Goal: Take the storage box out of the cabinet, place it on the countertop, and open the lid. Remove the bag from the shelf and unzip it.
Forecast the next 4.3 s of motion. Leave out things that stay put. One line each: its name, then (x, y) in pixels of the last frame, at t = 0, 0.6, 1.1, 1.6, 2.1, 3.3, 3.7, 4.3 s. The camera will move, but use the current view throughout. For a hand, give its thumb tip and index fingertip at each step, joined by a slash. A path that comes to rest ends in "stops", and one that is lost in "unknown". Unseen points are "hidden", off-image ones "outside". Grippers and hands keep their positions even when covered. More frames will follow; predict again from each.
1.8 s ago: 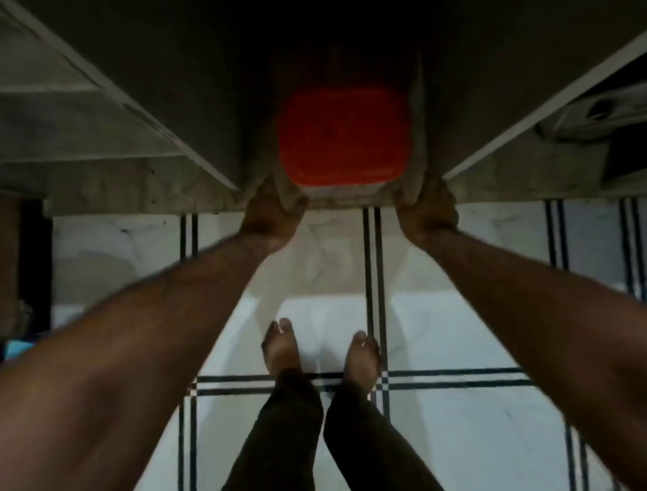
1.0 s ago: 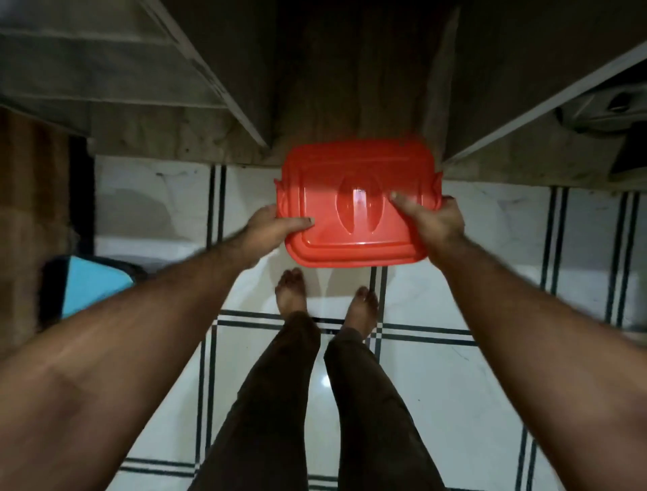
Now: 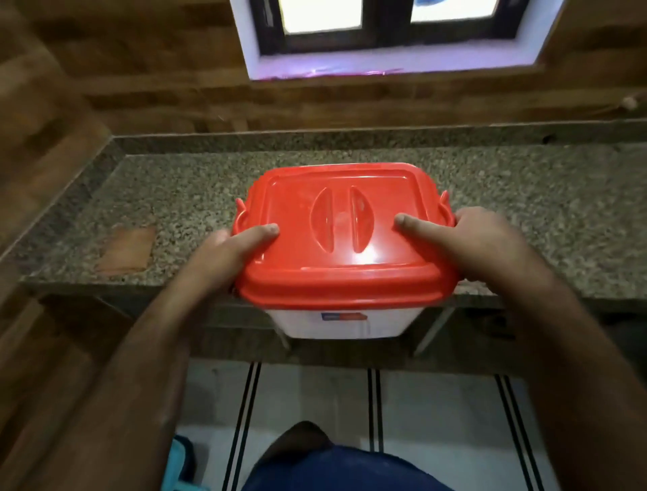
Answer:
translucent plastic storage box: (346, 316) (345, 213) (353, 173) stops
red plastic lid: (344, 231) (349, 162) (350, 154) (350, 164) (348, 152) (464, 43) (457, 154) (444, 188)
left hand: (278, 230)/(275, 243) (308, 150)/(300, 168) (293, 137)/(299, 172) (291, 171)/(299, 181) (280, 154)/(292, 160) (392, 186)/(362, 194) (391, 188)/(359, 194) (374, 142)/(358, 166)
right hand: (395, 217)/(433, 246) (392, 144)/(409, 170) (408, 133)/(409, 162) (411, 170)/(400, 183) (391, 135)/(408, 149) (463, 72)/(492, 54) (451, 181)/(444, 170) (430, 134)/(424, 156)

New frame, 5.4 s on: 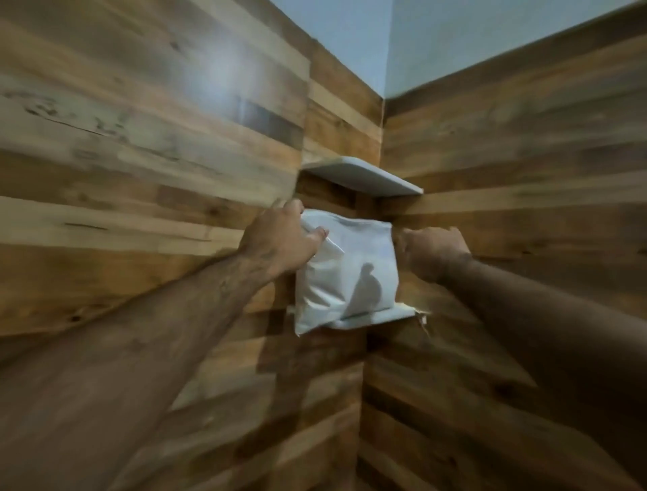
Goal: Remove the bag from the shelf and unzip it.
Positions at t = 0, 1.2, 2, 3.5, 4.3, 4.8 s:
white zippered bag: (346, 271) (436, 351) hidden hidden hidden hidden
left hand: (327, 225)/(302, 209) (402, 234)/(390, 260) unknown
right hand: (403, 252)/(401, 248) (487, 260)/(464, 264) unknown

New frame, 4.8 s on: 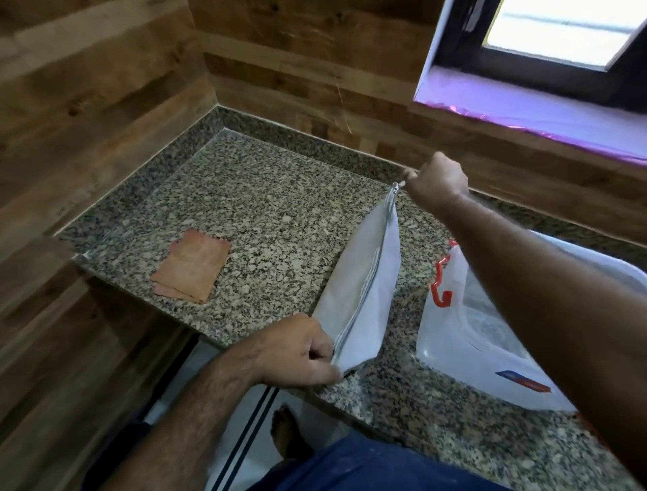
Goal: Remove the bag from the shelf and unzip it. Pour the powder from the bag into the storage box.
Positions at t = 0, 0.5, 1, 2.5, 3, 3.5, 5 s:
white zippered bag: (362, 283) (354, 293) (348, 269) (584, 135) outside (636, 210) (552, 266)
left hand: (336, 372)/(303, 371) (320, 294)/(277, 300) (295, 204)/(291, 240) outside outside outside (440, 180)/(418, 208)
right hand: (404, 171)/(419, 185) (351, 233)/(378, 253) (346, 199)/(368, 228) outside outside outside/(627, 265) outside

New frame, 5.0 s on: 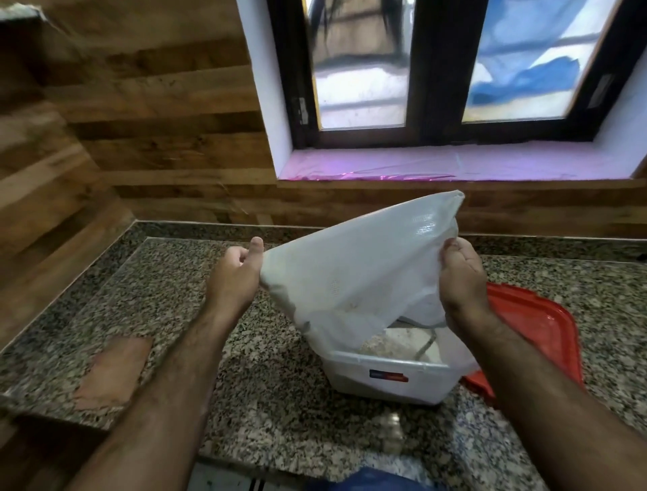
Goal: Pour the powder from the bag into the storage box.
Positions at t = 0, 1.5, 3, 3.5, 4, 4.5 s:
white zippered bag: (359, 273) (352, 275) (372, 268) (365, 265) (367, 260) (383, 245)
left hand: (257, 236)/(260, 260) (280, 184)/(277, 232) (353, 211)/(309, 224) (342, 203)/(303, 224) (340, 197)/(303, 219) (309, 174)/(282, 210)
right hand: (447, 240)/(428, 242) (411, 284)/(396, 254) (428, 241)/(448, 180) (423, 244)/(452, 181) (432, 250)/(447, 206) (510, 222)/(463, 214)

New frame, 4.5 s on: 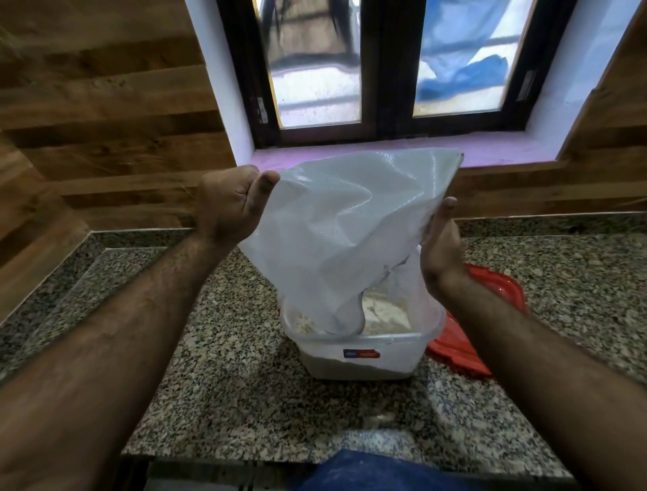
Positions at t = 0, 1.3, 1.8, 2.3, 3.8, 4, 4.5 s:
white zippered bag: (344, 228) (347, 241) (338, 246) (338, 249) (266, 222) (252, 233) (185, 299)
left hand: (269, 164)/(246, 202) (326, 223)/(279, 167) (290, 202)/(259, 223) (299, 200)/(266, 218) (207, 213)/(227, 236) (195, 219)/(210, 242) (147, 295)/(160, 305)
right hand: (452, 198)/(414, 196) (451, 188)/(409, 212) (437, 203)/(394, 218) (427, 241)/(418, 214) (337, 184)/(319, 206) (300, 189)/(301, 205) (204, 268)/(210, 258)

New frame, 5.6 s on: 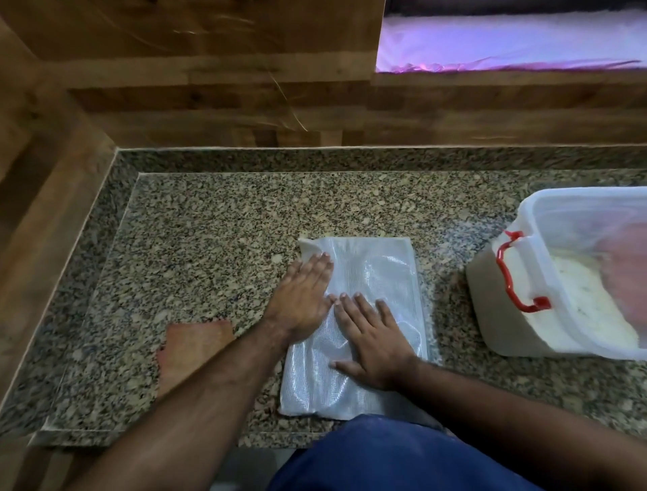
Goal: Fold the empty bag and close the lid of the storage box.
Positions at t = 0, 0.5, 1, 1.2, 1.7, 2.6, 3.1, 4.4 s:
translucent plastic storage box: (571, 275) (571, 275) (571, 275) (571, 275) (560, 267) hidden hidden hidden
red plastic lid: (627, 273) (627, 273) (627, 273) (627, 273) (627, 273) outside (594, 164) (532, 251)
white zippered bag: (356, 324) (354, 322) (378, 331) stops
left hand: (333, 290)/(328, 258) (336, 313)/(320, 263) (371, 290)/(356, 236) (500, 253)/(484, 232) outside/(629, 339) outside outside/(639, 125) (634, 246)/(553, 255)
right hand: (329, 360)/(339, 304) (332, 381)/(355, 294) (390, 341)/(412, 301) (514, 271)/(538, 218) outside outside outside outside

